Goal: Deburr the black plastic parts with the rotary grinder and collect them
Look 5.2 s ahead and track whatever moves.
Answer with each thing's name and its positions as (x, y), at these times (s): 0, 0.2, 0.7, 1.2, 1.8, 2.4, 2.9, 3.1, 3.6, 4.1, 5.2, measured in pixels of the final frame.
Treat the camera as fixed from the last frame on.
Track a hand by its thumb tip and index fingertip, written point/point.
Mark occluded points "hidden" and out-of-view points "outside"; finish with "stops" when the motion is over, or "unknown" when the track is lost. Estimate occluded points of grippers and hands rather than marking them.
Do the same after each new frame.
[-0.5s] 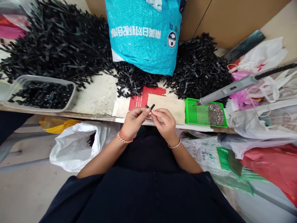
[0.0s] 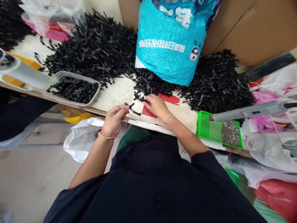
black plastic strip part: (133, 110) (134, 113) (149, 113) (161, 121) (165, 122) (170, 127) (168, 126) (168, 126) (168, 123) (169, 121) (168, 118)
black plastic cross-shaped part: (143, 99) (143, 99) (153, 104) (161, 116) (170, 114) (171, 113) (170, 113) (169, 116) (170, 112) (171, 111) (168, 109)
left hand: (131, 107)/(128, 110) (133, 110)/(131, 113) (149, 109)/(147, 113) (164, 118)/(159, 120) (169, 120)/(163, 121) (174, 125)/(167, 126) (173, 123)/(167, 122) (173, 123)/(166, 123) (173, 119)/(166, 119) (173, 117)/(166, 115) (170, 115)/(164, 109)
right hand: (146, 103)/(144, 101) (148, 102)/(143, 99) (154, 106)/(154, 97) (165, 117)/(163, 116) (168, 118)/(167, 109) (170, 117)/(169, 109) (170, 117)/(168, 110) (172, 114)/(168, 112) (171, 115)/(169, 105) (172, 114)/(169, 105) (170, 110)/(169, 107)

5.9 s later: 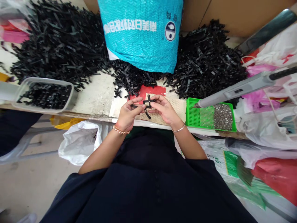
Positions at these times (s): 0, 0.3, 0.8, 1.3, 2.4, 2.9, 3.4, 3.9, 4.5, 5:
black plastic strip part: (147, 111) (150, 108) (148, 106) (148, 108) (181, 111) stops
black plastic cross-shaped part: (148, 102) (144, 103) (145, 103) (145, 101) (181, 105) stops
grey corded rotary tool: (234, 91) (234, 91) (234, 91) (234, 91) (242, 93) (241, 92) (241, 92) (246, 94) (233, 84) (231, 85)
left hand: (149, 106)/(144, 99) (149, 105)/(147, 101) (146, 107)/(146, 110) (152, 102)/(144, 105) (188, 109)/(180, 107) stops
right hand: (151, 103)/(153, 100) (150, 107)/(154, 105) (149, 111)/(155, 105) (198, 116)/(240, 110) (228, 88)/(220, 88) (224, 88)/(218, 89) (223, 90)/(219, 90) (235, 89)/(226, 87) (220, 78)/(207, 77) (217, 80)/(206, 78)

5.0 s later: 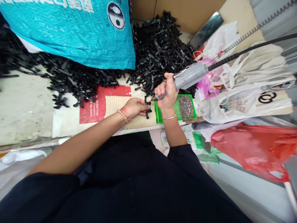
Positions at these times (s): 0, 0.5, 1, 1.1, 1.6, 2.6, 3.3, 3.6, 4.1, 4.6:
grey corded rotary tool: (183, 79) (182, 81) (173, 76) (172, 75) (208, 81) (194, 87) (193, 87) (209, 89) (185, 89) (182, 90)
right hand: (171, 75)/(163, 73) (168, 77)/(161, 76) (154, 75)/(152, 78) (152, 74)/(151, 79) (189, 73)/(182, 74) (181, 83)/(179, 85) (181, 85)/(179, 86) (197, 82)/(188, 82) (171, 82)/(163, 86) (168, 85)/(163, 87)

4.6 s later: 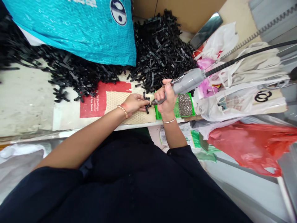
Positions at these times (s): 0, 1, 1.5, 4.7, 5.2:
grey corded rotary tool: (182, 84) (181, 85) (183, 86) (170, 144) (185, 145)
right hand: (169, 80)/(163, 83) (167, 81)/(161, 84) (167, 83)/(162, 85) (168, 144)/(173, 135) unknown

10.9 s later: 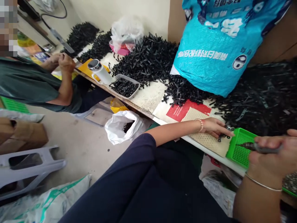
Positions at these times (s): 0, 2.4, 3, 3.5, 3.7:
grey corded rotary tool: (267, 148) outside stops
left hand: (232, 141)/(230, 132) (162, 97)/(162, 95) (156, 85)/(158, 78) (159, 82)/(161, 84) (158, 85)/(158, 87)
right hand: (287, 147)/(292, 139) (244, 155)/outside (212, 133)/(224, 129) (221, 116)/(221, 109) (220, 116)/(215, 113)

